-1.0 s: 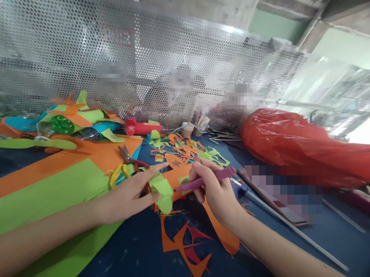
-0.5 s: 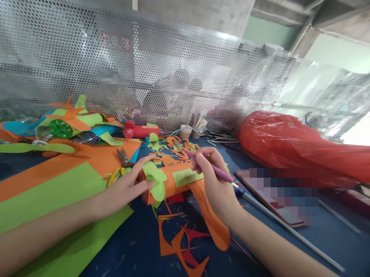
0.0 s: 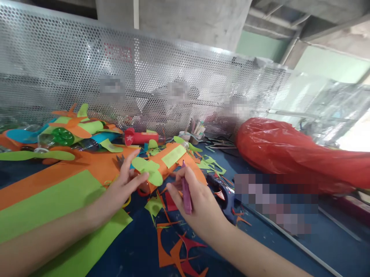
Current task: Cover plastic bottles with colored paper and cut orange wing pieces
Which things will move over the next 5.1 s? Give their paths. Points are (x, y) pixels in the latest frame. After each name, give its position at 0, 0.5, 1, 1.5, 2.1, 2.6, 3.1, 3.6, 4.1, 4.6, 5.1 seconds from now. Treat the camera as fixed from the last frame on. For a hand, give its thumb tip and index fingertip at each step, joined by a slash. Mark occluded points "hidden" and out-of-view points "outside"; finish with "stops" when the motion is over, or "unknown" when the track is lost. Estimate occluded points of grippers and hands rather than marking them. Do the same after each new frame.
orange paper-covered bottle airplane: (169, 162) (163, 170) (168, 153) (149, 181) (142, 184) (140, 181) stops
purple pen: (186, 191) (186, 187) (205, 167) (196, 171) (214, 168) (199, 185) (193, 183) (194, 182) (195, 182) (191, 186) (193, 183)
left hand: (147, 171)/(137, 151) (160, 211)/(150, 160) (154, 198)/(160, 176) (158, 203)/(165, 176) (149, 191)/(154, 172) (145, 186)/(163, 173) (143, 187)/(167, 179) (147, 186)/(162, 176) (145, 187)/(162, 177) (145, 186)/(164, 176) (144, 186)/(166, 178)
right hand: (171, 184)/(177, 185) (157, 197)/(179, 179) (187, 166)/(198, 163) (188, 185)/(188, 171) (195, 154)/(196, 167) (179, 173)/(186, 176) (177, 175)/(185, 179) (179, 175)/(187, 179) (180, 175)/(188, 180) (177, 180)/(183, 184) (178, 174)/(186, 180)

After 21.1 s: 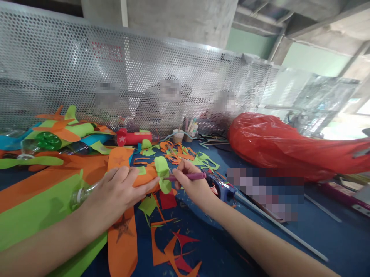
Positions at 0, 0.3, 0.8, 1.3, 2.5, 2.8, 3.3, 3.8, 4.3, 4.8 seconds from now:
right hand: (171, 170)/(179, 176) (171, 169)/(179, 176) (171, 171)/(178, 177) (172, 170)/(179, 176) (173, 170)/(180, 175) (173, 170)/(180, 175) (178, 163)/(184, 171) (176, 169)/(182, 174) stops

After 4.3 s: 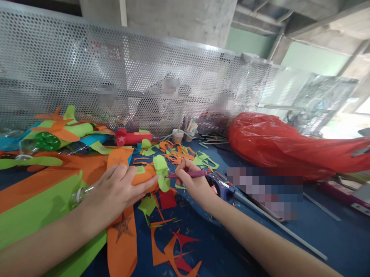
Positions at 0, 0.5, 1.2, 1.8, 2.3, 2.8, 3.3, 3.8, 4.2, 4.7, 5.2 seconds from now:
orange paper-covered bottle airplane: (134, 180) (133, 180) (133, 181) (124, 182) (121, 181) (125, 181) (135, 157) (124, 122) (125, 129) (128, 147) (128, 147)
purple pen: (187, 175) (187, 175) (192, 172) (182, 176) (183, 176) (188, 168) (189, 166) (187, 170) (187, 174) (179, 173) (180, 176)
left hand: (137, 186)/(157, 178) (136, 186)/(157, 178) (134, 186)/(158, 180) (126, 148)/(128, 151) (96, 187)/(105, 171) (108, 194)/(115, 171) (123, 161)/(121, 163) (115, 126)/(113, 122) (113, 130)/(109, 121) (136, 159)/(138, 158) (157, 186)/(154, 174)
right hand: (176, 171)/(182, 175) (177, 170)/(182, 174) (177, 160)/(171, 160) (170, 176)/(167, 166) (169, 174)/(167, 166) (174, 166)/(178, 160) (176, 164)/(182, 159) (174, 169)/(178, 162) (171, 164)/(166, 168) (170, 165)/(177, 172) (173, 167)/(182, 176)

